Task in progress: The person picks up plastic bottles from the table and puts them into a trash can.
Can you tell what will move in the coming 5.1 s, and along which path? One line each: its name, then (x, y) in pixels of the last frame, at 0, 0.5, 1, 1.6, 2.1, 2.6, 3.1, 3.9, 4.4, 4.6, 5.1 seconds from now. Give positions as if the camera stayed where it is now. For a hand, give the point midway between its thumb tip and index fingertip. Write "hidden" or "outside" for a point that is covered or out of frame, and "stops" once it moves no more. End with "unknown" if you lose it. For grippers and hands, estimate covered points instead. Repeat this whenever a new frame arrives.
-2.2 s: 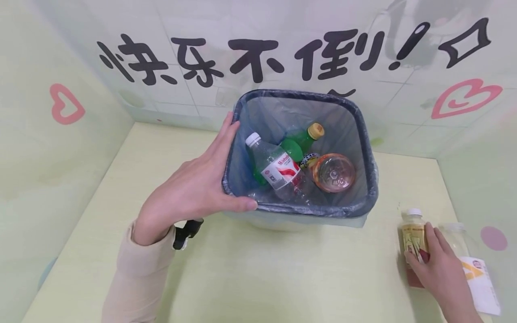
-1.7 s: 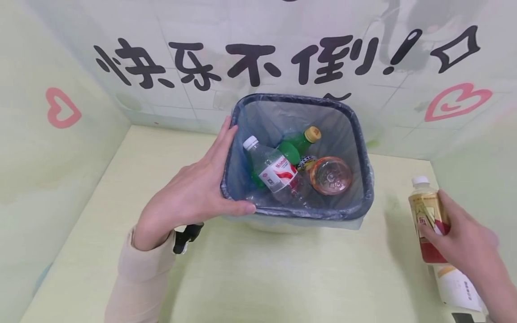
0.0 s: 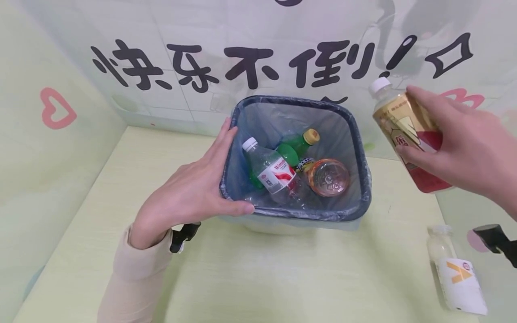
bottle with gold and red label: (410, 137) (383, 132) (304, 132) (288, 144) (260, 163) stops
right hand: (395, 123) (363, 116) (289, 120) (268, 129) unknown

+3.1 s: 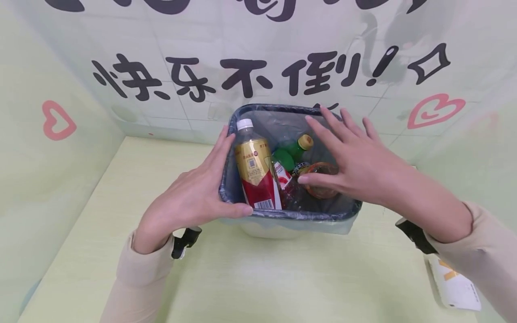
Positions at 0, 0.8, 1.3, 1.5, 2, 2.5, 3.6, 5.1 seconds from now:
clear bottle with white and orange label: (451, 275) (451, 275) (451, 275) (451, 275) (451, 275) (451, 275) (451, 275) (423, 246)
right hand: (296, 149) (336, 148) (393, 160) (403, 166) (427, 188) (440, 205) unknown

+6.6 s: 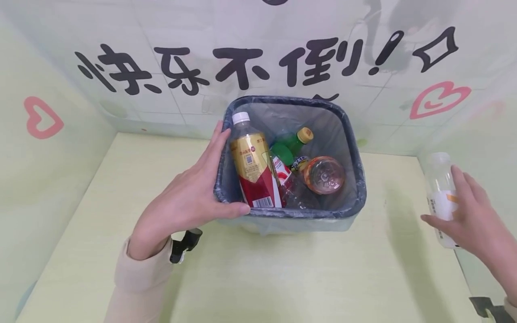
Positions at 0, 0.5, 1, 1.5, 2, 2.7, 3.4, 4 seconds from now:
clear bottle with white and orange label: (445, 200) (448, 161) (445, 151) (414, 132) (390, 133) (321, 135) (300, 139) (289, 157)
right hand: (430, 192) (432, 155) (430, 142) (393, 124) (368, 121) (299, 129) (275, 126) (256, 143)

